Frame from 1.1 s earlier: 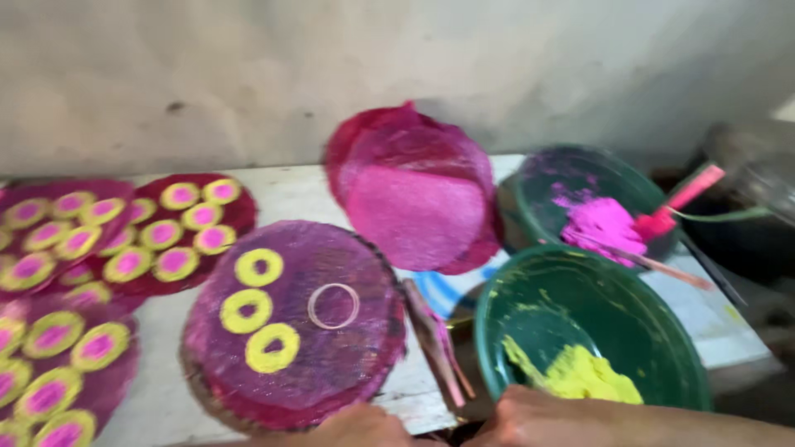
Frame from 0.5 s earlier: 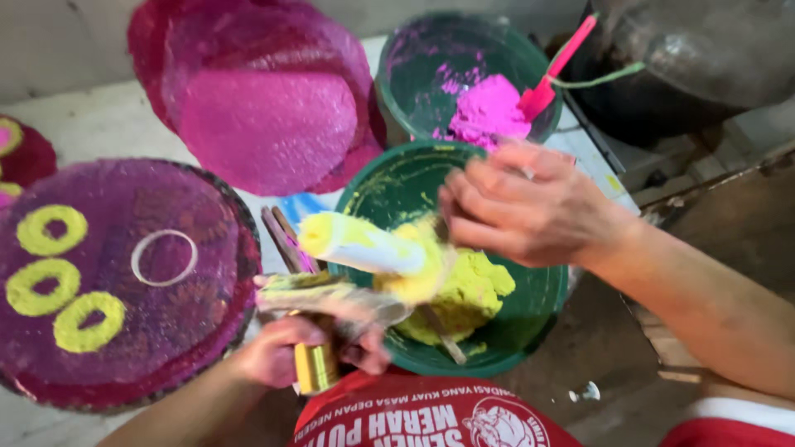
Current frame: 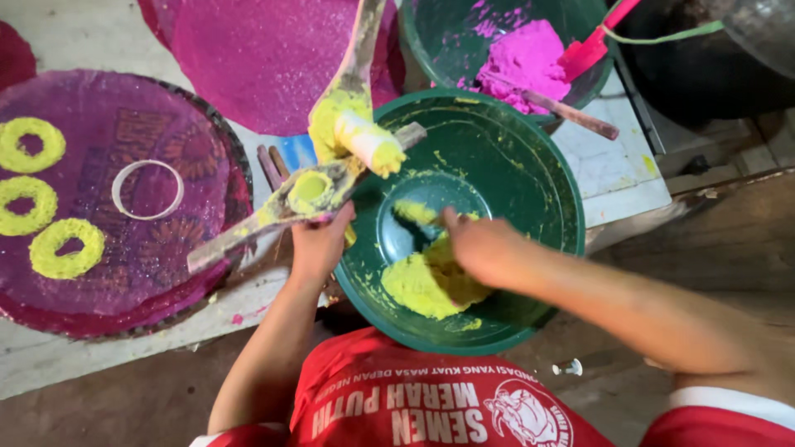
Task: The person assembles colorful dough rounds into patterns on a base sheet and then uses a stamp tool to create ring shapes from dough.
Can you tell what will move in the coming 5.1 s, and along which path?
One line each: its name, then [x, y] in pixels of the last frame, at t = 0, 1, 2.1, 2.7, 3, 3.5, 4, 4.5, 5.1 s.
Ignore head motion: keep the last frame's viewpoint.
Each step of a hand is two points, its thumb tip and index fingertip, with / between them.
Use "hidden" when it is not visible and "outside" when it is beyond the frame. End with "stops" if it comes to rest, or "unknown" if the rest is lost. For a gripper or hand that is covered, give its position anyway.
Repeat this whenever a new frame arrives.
wooden dough press with brass cylinder: [317, 186] [343, 182] [245, 246] outside outside [12, 237] [19, 255] [19, 243] outside
wooden spatula with yellow dough: [429, 219] [527, 266] [379, 265] [46, 270] outside [64, 222] [3, 213] [35, 227] outside
left hand: [350, 210]/[343, 200] [370, 204]/[349, 165] [265, 254]/[237, 195] outside outside [46, 269]/[17, 209] [49, 289]/[23, 250] [47, 270]/[46, 238] outside
right hand: [462, 276]/[448, 230] [567, 272]/[531, 264] [303, 294]/[291, 275] [98, 277]/[91, 259] [48, 263]/[43, 246] [1, 265]/[8, 252] outside outside [26, 292]/[9, 264]

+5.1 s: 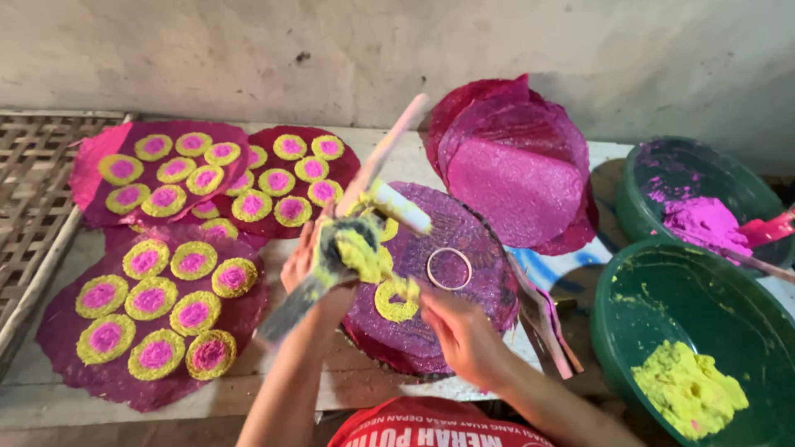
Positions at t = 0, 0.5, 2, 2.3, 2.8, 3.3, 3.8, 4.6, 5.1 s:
wooden dough press with brass cylinder: [348, 242] [393, 231] [533, 376] [509, 327] [550, 229] [514, 231] [421, 301] [390, 281] [392, 268]
wooden spatula with yellow dough: [395, 283] [425, 294] hidden [666, 386] stops
thin white ring mold: [450, 269] [450, 269] [450, 269] [450, 269] [434, 279] [424, 322] [405, 326] stops
left hand: [353, 255]/[329, 216] [399, 250]/[365, 177] [531, 391]/[522, 353] [507, 356]/[497, 317] [430, 304]/[428, 298] [412, 341]/[412, 336] [308, 267]/[346, 222] [287, 257]/[302, 254] [297, 245]/[316, 245]
right hand: [427, 314]/[419, 291] [459, 318]/[459, 314] [584, 384]/[588, 346] [576, 348]/[524, 288] [603, 309]/[536, 263] [561, 291]/[503, 268] [486, 287]/[466, 342] [448, 272]/[447, 309] [441, 265]/[463, 297]

